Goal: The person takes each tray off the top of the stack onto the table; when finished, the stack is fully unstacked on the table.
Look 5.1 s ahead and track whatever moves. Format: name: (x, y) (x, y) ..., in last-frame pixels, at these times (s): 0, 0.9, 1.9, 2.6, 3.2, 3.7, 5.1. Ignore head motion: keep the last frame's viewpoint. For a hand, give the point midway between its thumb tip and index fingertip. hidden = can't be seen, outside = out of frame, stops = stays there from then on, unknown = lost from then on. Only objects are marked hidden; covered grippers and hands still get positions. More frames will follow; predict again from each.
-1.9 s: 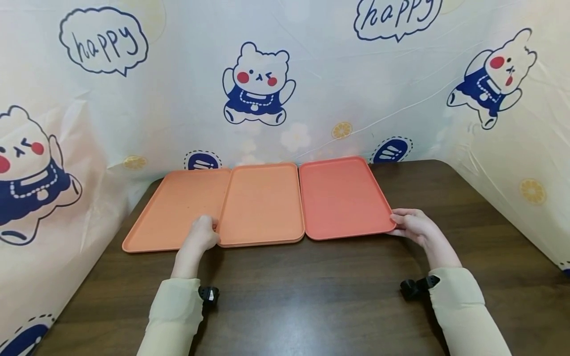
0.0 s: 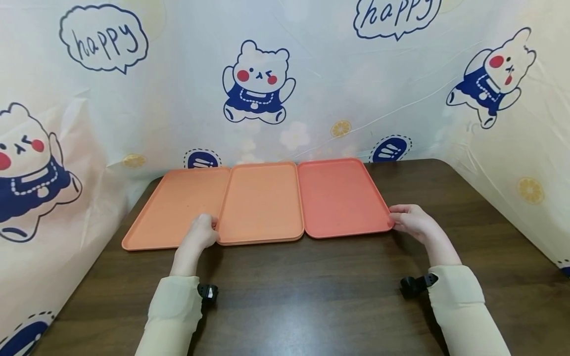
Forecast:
right hand: (380, 213) (379, 208) (360, 201) (341, 201) (322, 200) (309, 201) (289, 203)

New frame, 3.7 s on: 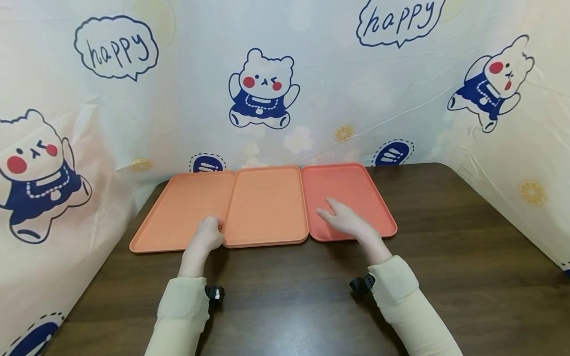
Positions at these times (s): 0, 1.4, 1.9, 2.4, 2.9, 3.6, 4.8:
right hand: (314, 204) (294, 206) (298, 217) (297, 221) (303, 225) (301, 225) (299, 218)

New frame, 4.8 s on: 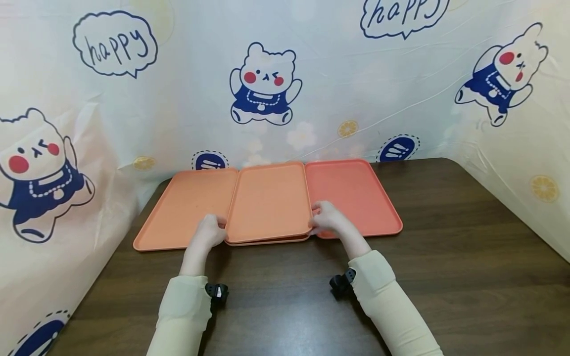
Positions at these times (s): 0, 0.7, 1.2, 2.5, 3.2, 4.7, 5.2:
orange plastic tray: (270, 201) (269, 201) (271, 201) (275, 201) (284, 199) (332, 191) (352, 191)
right hand: (302, 216) (298, 220) (300, 222) (305, 215) (316, 213) (366, 210) (387, 212)

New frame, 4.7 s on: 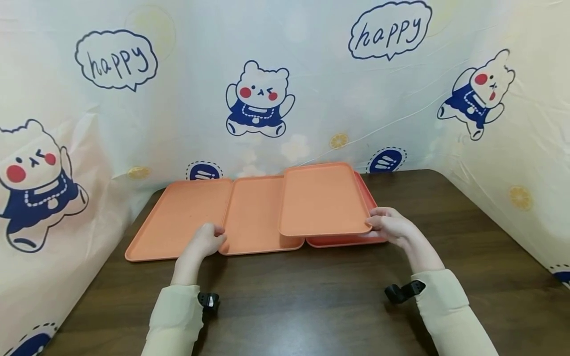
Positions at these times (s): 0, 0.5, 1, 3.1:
orange plastic tray: (324, 200) (343, 199) (357, 199) (410, 205)
right hand: (357, 218) (376, 220) (393, 221) (452, 227)

